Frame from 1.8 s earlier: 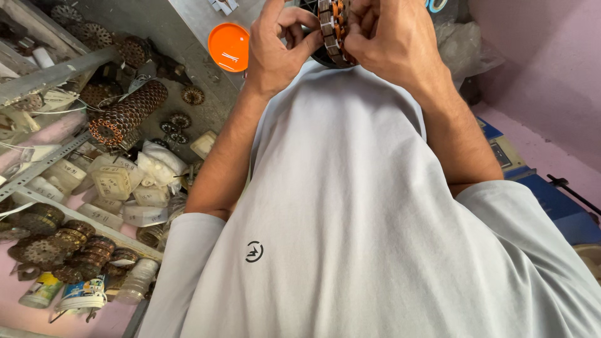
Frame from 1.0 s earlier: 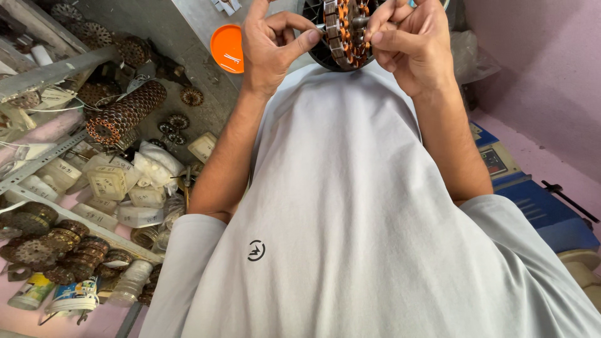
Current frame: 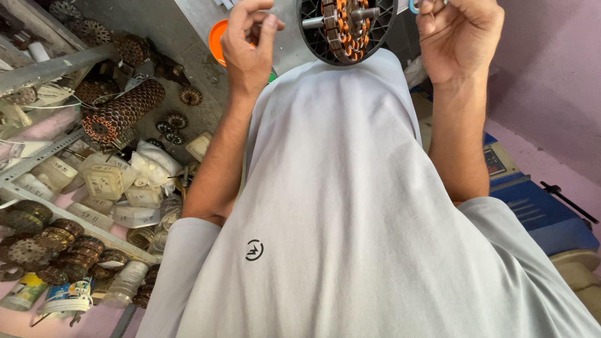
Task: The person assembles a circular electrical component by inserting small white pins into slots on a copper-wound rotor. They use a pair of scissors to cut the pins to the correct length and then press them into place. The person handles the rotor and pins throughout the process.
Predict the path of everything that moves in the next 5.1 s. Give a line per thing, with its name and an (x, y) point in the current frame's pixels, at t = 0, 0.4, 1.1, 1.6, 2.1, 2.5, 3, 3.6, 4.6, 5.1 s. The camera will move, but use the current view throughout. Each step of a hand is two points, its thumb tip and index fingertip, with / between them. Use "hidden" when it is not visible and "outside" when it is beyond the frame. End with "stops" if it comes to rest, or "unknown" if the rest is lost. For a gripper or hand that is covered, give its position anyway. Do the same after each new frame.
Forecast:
blue-handled scissors: (414, 6) (414, 6) (414, 6) (414, 6) (414, 6) (414, 6) (414, 6) (414, 6) (462, 86) (446, 92)
small white pin: (232, 55) (232, 55) (246, 58) (280, 119) (283, 129) (285, 131) (301, 125) (315, 126) (404, 89) (540, 92)
small white pin: (231, 57) (231, 57) (246, 60) (279, 121) (282, 131) (284, 133) (301, 128) (315, 128) (405, 93) (544, 98)
left hand: (271, 18)/(268, 5) (228, 57)/(222, 47) (243, 56)/(239, 49) (293, 91)/(269, 73) (296, 105)/(273, 82) (303, 109)/(278, 85) (314, 117)/(308, 98) (320, 115)/(314, 113) (368, 56)/(363, 63) (451, 48)/(446, 55)
right hand: outside/(445, 2) outside outside (300, 99)/(289, 82) (310, 98)/(314, 93) (308, 101)/(310, 97) (321, 110)/(325, 98) (386, 37)/(384, 47) (439, 151)/(425, 102) (406, 143)/(419, 117)

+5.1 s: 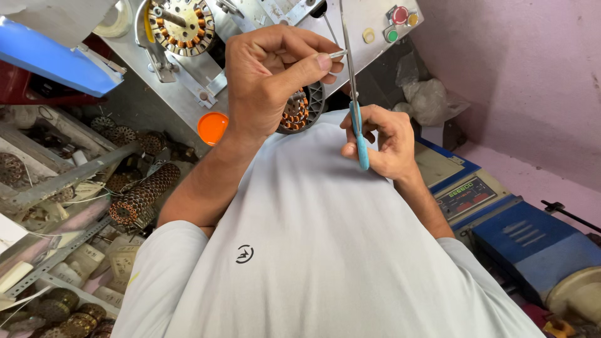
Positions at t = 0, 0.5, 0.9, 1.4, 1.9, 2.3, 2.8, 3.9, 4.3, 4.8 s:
blue-handled scissors: (354, 99) (350, 95) (348, 98) (355, 85) (320, 87) (285, 119) (267, 129) (359, 47) (348, 59) (342, 42)
small white pin: (337, 54) (332, 57) (330, 60) (276, 79) (237, 92) (213, 100) (223, 109) (234, 98) (249, 104) (288, 120)
small white pin: (337, 56) (333, 58) (332, 61) (259, 95) (229, 109) hidden hidden hidden hidden (234, 90)
left hand: (321, 56)/(321, 62) (319, 60)/(319, 65) (316, 61)/(317, 68) (189, 95)/(178, 90) (227, 108)/(226, 106) (207, 108)/(208, 106) (222, 108)/(221, 111) (225, 100)/(229, 100) (243, 107)/(243, 102) (286, 122)/(283, 114)
right hand: (339, 148)/(348, 126) (339, 146)/(348, 124) (339, 148)/(349, 128) (354, 114)/(360, 104) (331, 112)/(338, 102) (310, 155)/(314, 128) (283, 166)/(291, 136) (353, 58)/(368, 53) (354, 56)/(359, 53) (291, 123)/(291, 114)

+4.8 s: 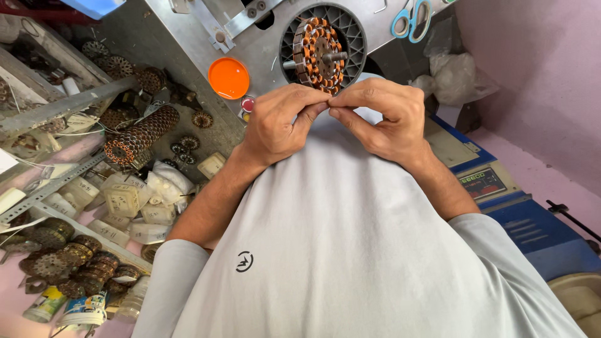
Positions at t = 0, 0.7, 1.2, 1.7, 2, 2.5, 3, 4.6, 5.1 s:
copper-wound rotor with shaft: (317, 56) (317, 56) (316, 55) (319, 53) (319, 54) (317, 57) (319, 59) (300, 66) (300, 66)
small white pin: (329, 102) (326, 102) (318, 51) (319, 52) (319, 50) (319, 53) (320, 56) hidden hidden
left hand: (325, 103)/(324, 95) (321, 103)/(317, 98) (288, 51)/(292, 48) (286, 57)/(301, 54) (288, 56)/(303, 51) (292, 51)/(304, 52) (300, 56)/(307, 57) (325, 48)/(336, 39) (299, 48)/(307, 44)
right hand: (331, 107)/(335, 97) (331, 99)/(334, 96) (330, 53)/(336, 50) (330, 54)/(338, 51) (333, 51)/(334, 47) (330, 56)/(331, 49) (330, 58)/(330, 51) (345, 47)/(348, 49) (344, 48)/(347, 57)

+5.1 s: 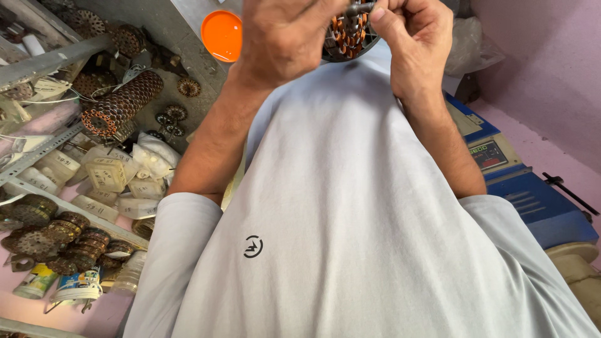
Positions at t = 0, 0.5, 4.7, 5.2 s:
copper-wound rotor with shaft: (347, 25) (347, 25) (331, 30) (333, 30)
left hand: (329, 5)/outside (300, 14)/(287, 6) (319, 24)/(314, 23) (282, 22)/(268, 19)
right hand: (373, 9)/(376, 20) (360, 11)/(366, 21) (351, 9)/(356, 6) (356, 25)/(358, 17)

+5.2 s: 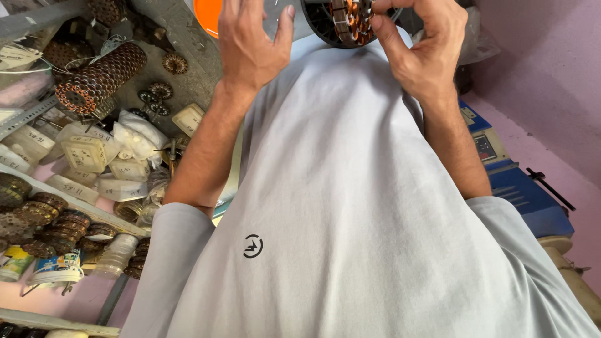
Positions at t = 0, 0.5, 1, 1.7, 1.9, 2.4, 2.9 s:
copper-wound rotor with shaft: (352, 19) (350, 21) (349, 4) (349, 4) (349, 4) (334, 5) outside
small white pin: hidden hidden outside outside (328, 7) (367, 10) outside
left hand: (293, 5)/(279, 1) (333, 11)/(328, 7) (263, 10)/(257, 10) outside (318, 15)/(302, 12) (355, 56)/outside (363, 53)/outside
right hand: (377, 16)/(380, 7) (373, 15)/(365, 7) outside (403, 18)/(413, 8) (362, 35)/(374, 11) (377, 10)/(384, 7) outside

